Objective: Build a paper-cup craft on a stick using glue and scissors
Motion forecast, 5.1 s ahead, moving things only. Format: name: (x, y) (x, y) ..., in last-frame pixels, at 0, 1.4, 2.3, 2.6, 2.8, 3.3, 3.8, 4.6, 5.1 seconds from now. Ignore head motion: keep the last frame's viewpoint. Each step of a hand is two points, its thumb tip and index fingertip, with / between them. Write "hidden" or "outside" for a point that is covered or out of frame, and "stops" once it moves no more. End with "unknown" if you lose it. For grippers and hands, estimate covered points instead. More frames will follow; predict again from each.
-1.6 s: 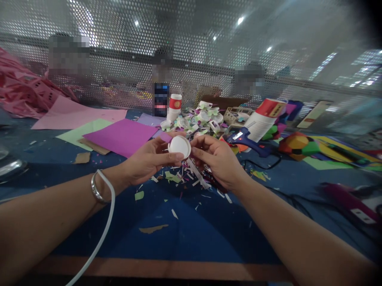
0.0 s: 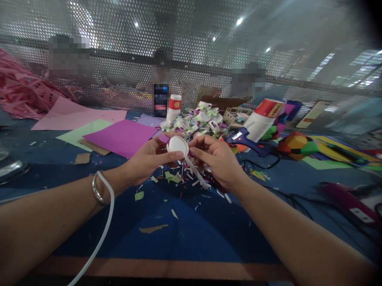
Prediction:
left hand: (185, 153)/(183, 137) (182, 150)/(181, 132) (180, 147)/(181, 132) (180, 148)/(182, 136) (180, 146)/(182, 130) (185, 157)/(184, 131) (189, 161)/(186, 138) (185, 159)/(184, 139) (183, 156)/(180, 145)
right hand: (187, 149)/(190, 147) (189, 146)/(192, 146) (188, 147)/(190, 147) (189, 147)/(190, 146) (189, 148)/(190, 147) (190, 146)/(191, 146) (189, 146)/(190, 148) (195, 145)/(196, 146) (215, 142)/(216, 144)

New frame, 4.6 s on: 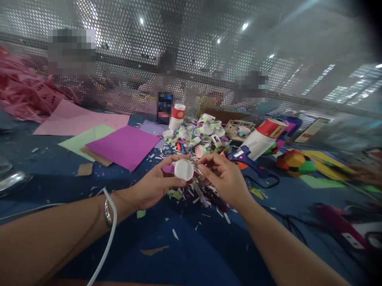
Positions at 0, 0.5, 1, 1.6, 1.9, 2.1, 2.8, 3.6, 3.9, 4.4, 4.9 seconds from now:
white paper cup base: (184, 170) (180, 170) (177, 165) (174, 162) (176, 165) (177, 168) (170, 166) (169, 165) (170, 165) (172, 165) (177, 170)
blue hot glue gun: (245, 158) (245, 158) (245, 158) (245, 158) (245, 158) (245, 158) (245, 158) (244, 157) (242, 156) (271, 145) (237, 151)
left hand: (189, 183)/(187, 158) (186, 176)/(183, 162) (178, 160)/(175, 164) (178, 163)/(174, 159) (176, 161)/(171, 163) (176, 165)/(172, 162) (168, 166)/(170, 157) (168, 165)/(165, 164) (168, 165)/(167, 164) (170, 165)/(170, 163) (175, 168)/(174, 165)
right hand: (198, 165)/(199, 166) (218, 163)/(219, 164) (222, 164)/(221, 165) (242, 157)/(243, 159) (235, 160)/(235, 161) (224, 167)/(224, 168) (215, 175)/(213, 177) (240, 167)/(250, 160) (237, 168)/(249, 158) (259, 157)/(278, 146) (233, 166)/(244, 154)

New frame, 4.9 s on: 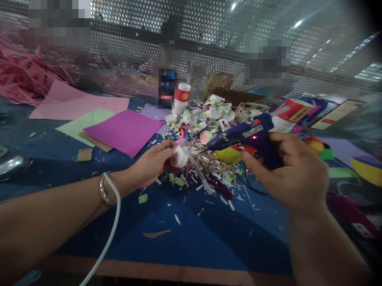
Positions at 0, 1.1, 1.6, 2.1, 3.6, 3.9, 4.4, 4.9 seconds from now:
blue hot glue gun: (248, 137) (236, 140) stops
right hand: (244, 152)/(258, 139) (239, 153)/(250, 142) (240, 154)/(248, 141) (242, 153)/(245, 142) stops

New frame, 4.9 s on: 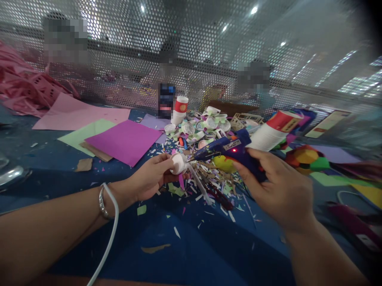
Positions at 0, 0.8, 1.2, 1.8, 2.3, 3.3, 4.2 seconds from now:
white paper cup base: (178, 164) (177, 162) (177, 163) (174, 158) (173, 157) (173, 157) (179, 169)
blue hot glue gun: (230, 148) (266, 138) (275, 143) (251, 153) (253, 163) stops
left hand: (179, 164)/(176, 164) (176, 158)/(173, 160) (175, 157)/(173, 162) (171, 153)/(171, 156) (170, 149)/(170, 153) (169, 153)/(170, 154) (176, 163)/(176, 168)
right hand: (239, 162)/(241, 150) (262, 150)/(276, 138) (272, 153)/(286, 146) (254, 155)/(262, 149) (182, 192)/(180, 191) (189, 189)/(188, 193) (194, 185)/(196, 182)

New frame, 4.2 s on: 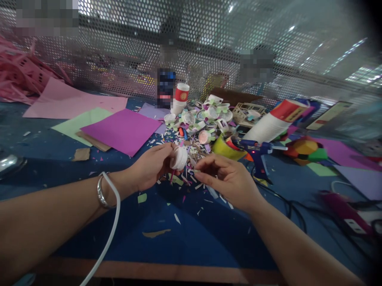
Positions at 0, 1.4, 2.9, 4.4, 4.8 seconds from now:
white paper cup base: (179, 158) (185, 171) (186, 170) (185, 167) (175, 150)
left hand: (177, 152)/(176, 157) (190, 166)/(193, 172) (182, 161)/(188, 163) (181, 161)/(186, 161) (170, 148)/(174, 147)
right hand: (195, 174)/(196, 171) (194, 174)/(196, 168) (195, 176)/(200, 176) (197, 173)/(198, 173) (185, 181)/(184, 181)

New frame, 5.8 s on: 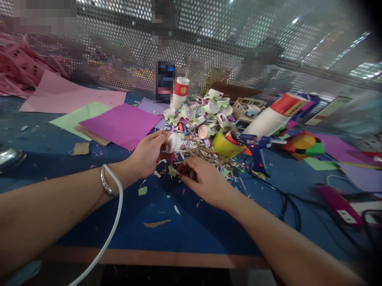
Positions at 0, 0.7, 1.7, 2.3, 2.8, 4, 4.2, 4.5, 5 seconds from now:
white paper cup base: (174, 143) (174, 143) (180, 156) (182, 159) (184, 160) (185, 161) (185, 161) (182, 157) (189, 165)
left hand: (170, 142)/(168, 142) (170, 143)/(168, 143) (178, 150)/(180, 153) (177, 154)/(182, 155) (179, 155)/(181, 158) (181, 160)/(181, 160) (182, 159)/(182, 159) (180, 154)/(181, 154) (191, 156)/(191, 146)
right hand: (183, 177)/(181, 175) (186, 170)/(188, 173) (191, 165)/(192, 154) (189, 167)/(190, 154) (189, 170)/(190, 154) (190, 170)/(189, 154) (190, 169)/(189, 153) (196, 161)/(196, 149) (195, 160)/(195, 149)

